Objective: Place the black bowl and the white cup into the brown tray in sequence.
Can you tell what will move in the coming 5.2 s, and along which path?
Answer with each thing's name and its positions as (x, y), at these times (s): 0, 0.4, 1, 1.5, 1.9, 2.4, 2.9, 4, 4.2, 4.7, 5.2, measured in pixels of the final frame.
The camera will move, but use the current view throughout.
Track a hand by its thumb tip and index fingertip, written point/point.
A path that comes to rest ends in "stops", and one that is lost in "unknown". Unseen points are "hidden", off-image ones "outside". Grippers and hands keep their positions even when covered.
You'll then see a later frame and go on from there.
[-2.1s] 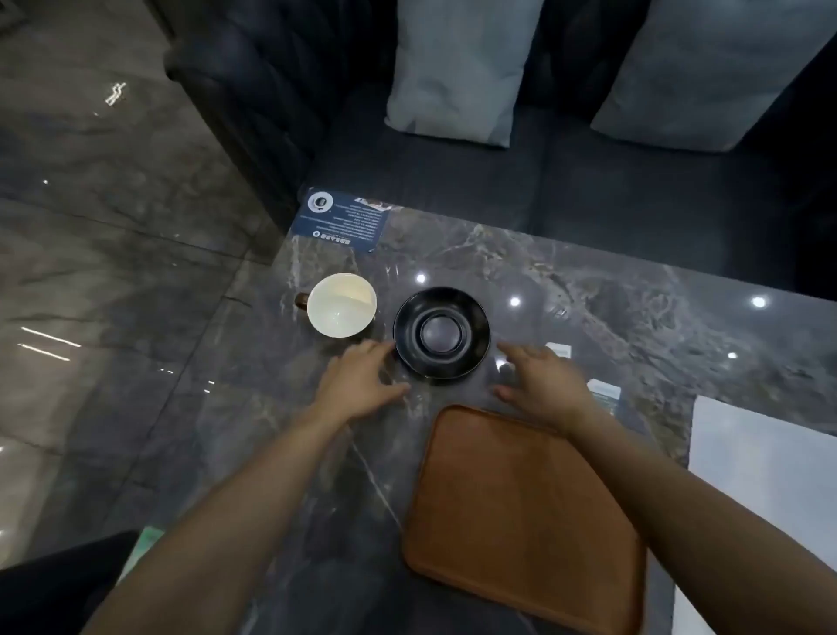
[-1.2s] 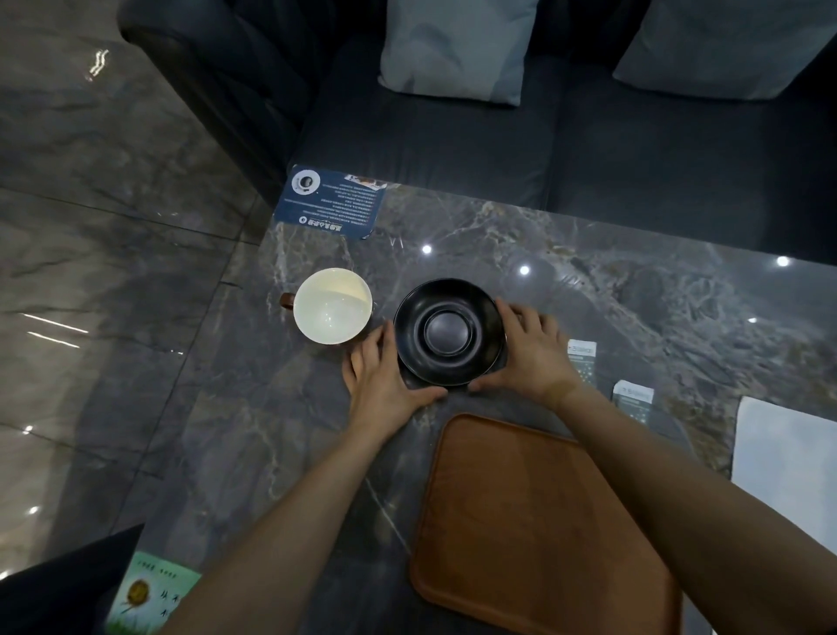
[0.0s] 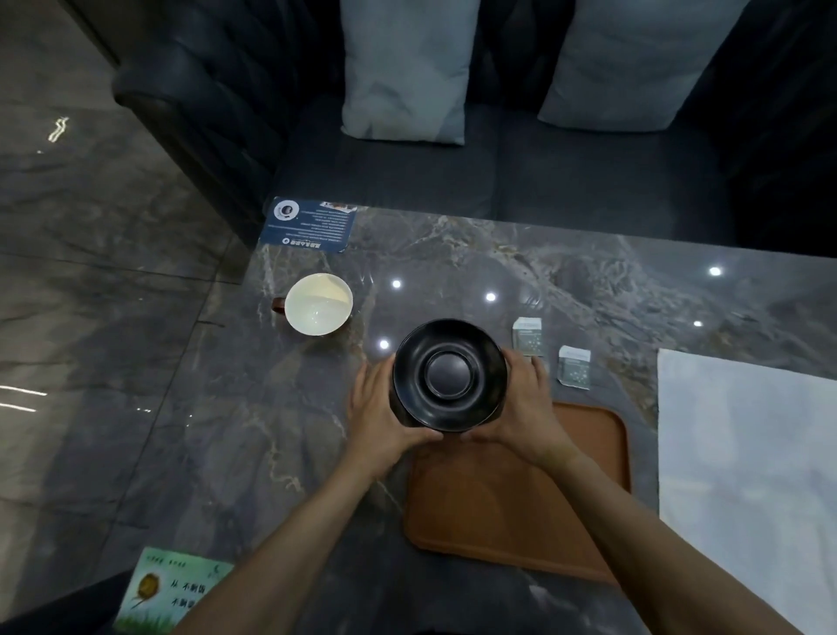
black shallow bowl: (449, 374) (466, 439) (468, 472) stops
white cup with brown handle: (318, 304) (318, 304) (318, 304) (318, 304) (318, 304) (318, 304) (318, 304) (318, 304) (318, 304) (318, 307) (329, 322)
left hand: (448, 436)/(400, 354) (462, 504)/(423, 407) (458, 535)/(421, 433) (456, 532)/(417, 434) (450, 528)/(417, 434) (446, 529)/(416, 437) (418, 496)/(402, 434) (277, 308)/(272, 292) (281, 304)/(281, 298) (285, 312)/(281, 305) (293, 331)/(288, 323)
right hand: (456, 436)/(491, 349) (464, 505)/(525, 415) (464, 537)/(526, 453) (466, 541)/(523, 456) (476, 534)/(526, 456) (477, 535)/(523, 457) (492, 501)/(522, 457) (333, 353)/(349, 296) (321, 347)/(340, 292) (321, 347)/(339, 288) (336, 366)/(352, 298)

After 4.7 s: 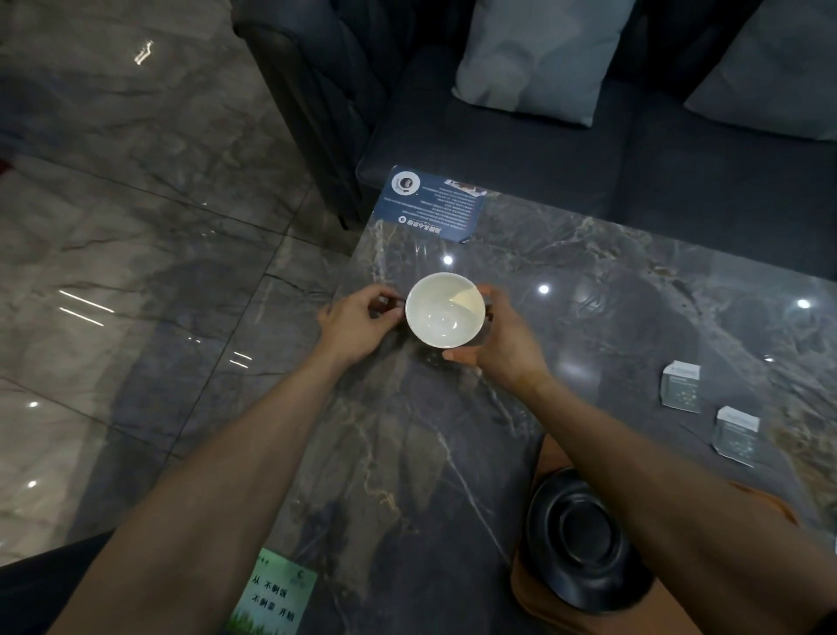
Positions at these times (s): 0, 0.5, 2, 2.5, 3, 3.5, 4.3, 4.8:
white cup with brown handle: (445, 310) (459, 332) (613, 542) (618, 565) (615, 556) stops
left hand: (405, 308)/(401, 300) (414, 334)/(409, 323) (550, 514)/(549, 496) (556, 528)/(555, 512) (556, 518)/(554, 492) (545, 524)/(548, 504) (542, 530)/(537, 501) outside/(577, 612)
right hand: (442, 358)/(472, 293) (461, 386)/(489, 309) (612, 617)/(663, 519) (612, 634)/(668, 544) (608, 628)/(665, 540) (607, 616)/(660, 527) (620, 631)/(670, 531) outside

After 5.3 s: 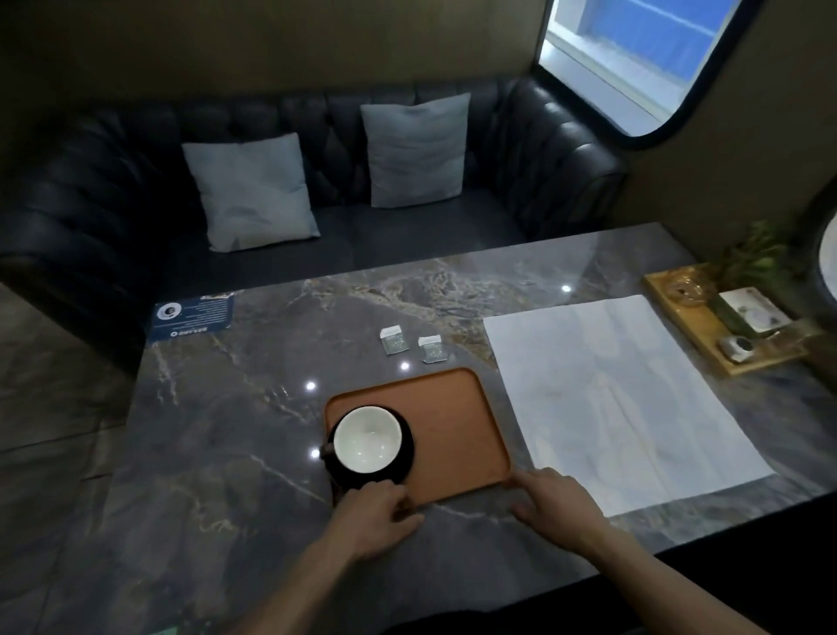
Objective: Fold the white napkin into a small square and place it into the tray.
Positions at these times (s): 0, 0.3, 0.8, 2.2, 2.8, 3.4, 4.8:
white cloth napkin: (611, 395) (611, 395) (611, 395) (611, 395) (620, 425) (638, 409) (599, 389)
left hand: (426, 514)/(412, 505) (500, 500)/(483, 487) (570, 504)/(553, 486) (621, 590)/(582, 524) (614, 563)/(606, 561) (620, 489)/(621, 491) (504, 359)/(508, 363)
right hand: (516, 499)/(510, 480) (575, 492)/(567, 475) (664, 487)/(648, 473) (777, 523)/(735, 485) (788, 518)/(764, 506) (787, 444)/(793, 448) (644, 324)/(642, 325)

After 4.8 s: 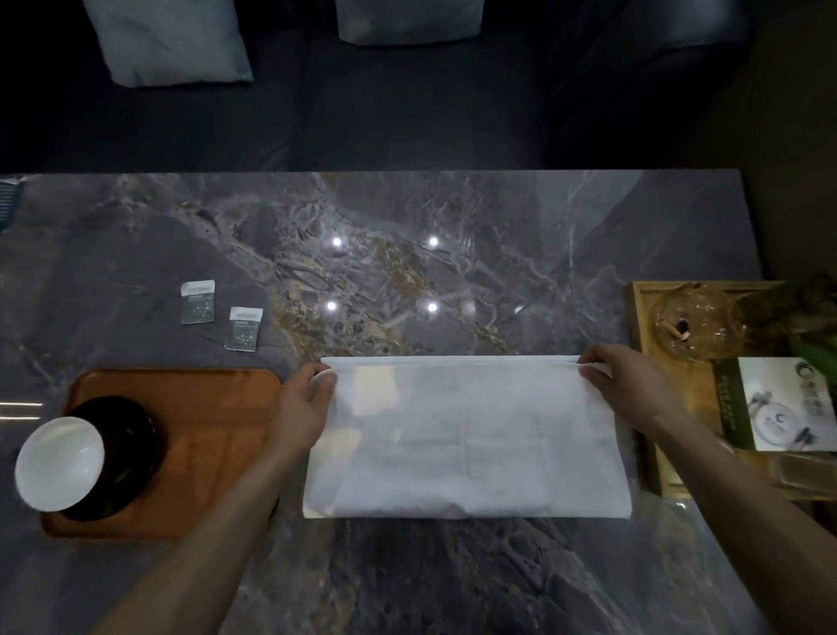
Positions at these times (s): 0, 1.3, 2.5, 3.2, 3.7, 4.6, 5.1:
white cloth napkin: (467, 439) (467, 435) (468, 437) (468, 437) (469, 436) (434, 442) (503, 449)
left hand: (330, 373)/(334, 381) (320, 371)/(312, 374) (435, 462)/(426, 418) (353, 453)/(328, 415) (343, 438)/(319, 426) (308, 399)/(305, 408) (456, 402)/(441, 413)
right hand: (583, 366)/(579, 366) (602, 356)/(600, 350) (501, 461)/(516, 416) (553, 473)/(570, 425) (570, 516)/(588, 464) (541, 522)/(570, 461) (548, 535)/(583, 469)

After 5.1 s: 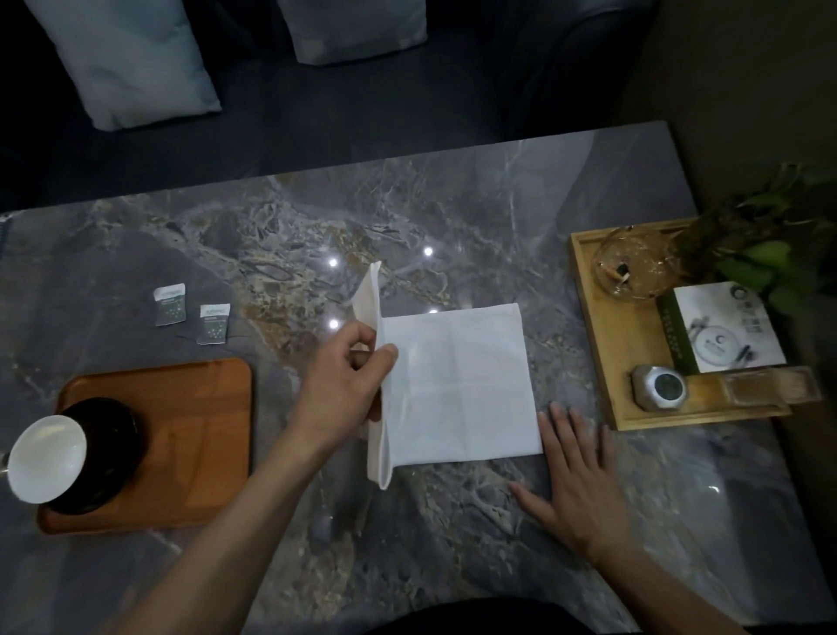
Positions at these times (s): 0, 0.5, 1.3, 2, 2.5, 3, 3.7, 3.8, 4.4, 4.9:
white cloth napkin: (438, 386) (463, 381) (463, 378) (461, 387) stops
left hand: (388, 346)/(376, 358) (503, 353)/(492, 362) (524, 352)/(505, 367) (399, 322)/(399, 321) (457, 392)/(455, 370) (501, 455)/(492, 446) (455, 459)/(446, 456) (442, 460)/(433, 458) (392, 466)/(379, 473) (404, 462)/(396, 465)
right hand: (514, 482)/(546, 418) (512, 481)/(544, 415) (515, 476)/(546, 412) (518, 475)/(540, 417) (517, 473)/(551, 413) (538, 500)/(549, 454) stops

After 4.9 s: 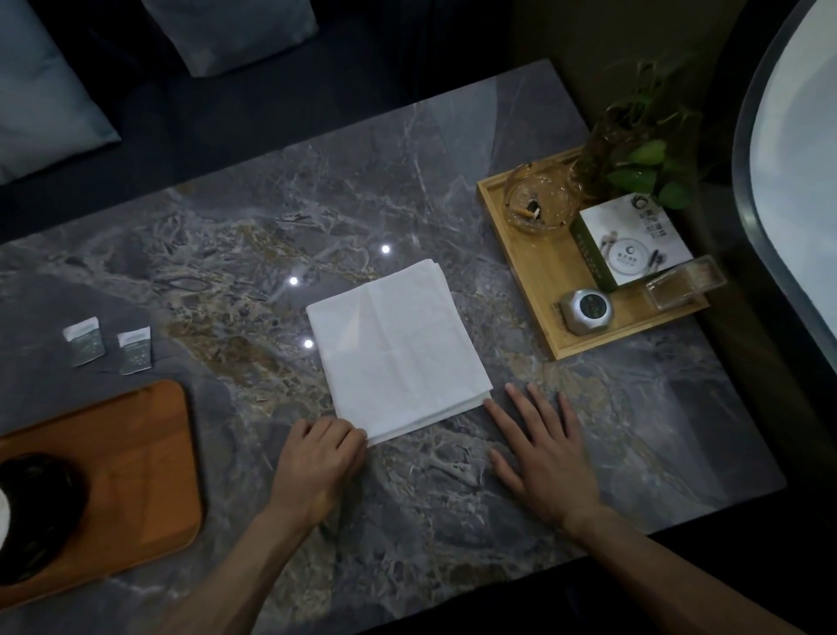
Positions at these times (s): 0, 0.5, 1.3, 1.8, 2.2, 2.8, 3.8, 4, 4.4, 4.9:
white cloth napkin: (398, 354) (397, 355) (392, 357) (392, 357) (392, 357) (392, 357) (389, 364) (385, 365) (382, 383) (387, 365)
left hand: (356, 442)/(350, 447) (348, 451)/(349, 447) (391, 378)/(373, 344) (377, 383)/(349, 343) (364, 333)/(334, 298) (330, 322)/(323, 290) (311, 316)/(313, 298) (303, 324)/(309, 315) (294, 357)/(296, 348) (316, 334)/(310, 312)
right hand: (496, 448)/(497, 397) (495, 447)/(496, 398) (396, 364)/(391, 333) (410, 368)/(414, 324) (386, 320)/(396, 274) (406, 308)/(398, 272) (432, 297)/(428, 287) (437, 297)/(434, 291) (442, 326)/(434, 321) (432, 282)/(420, 282)

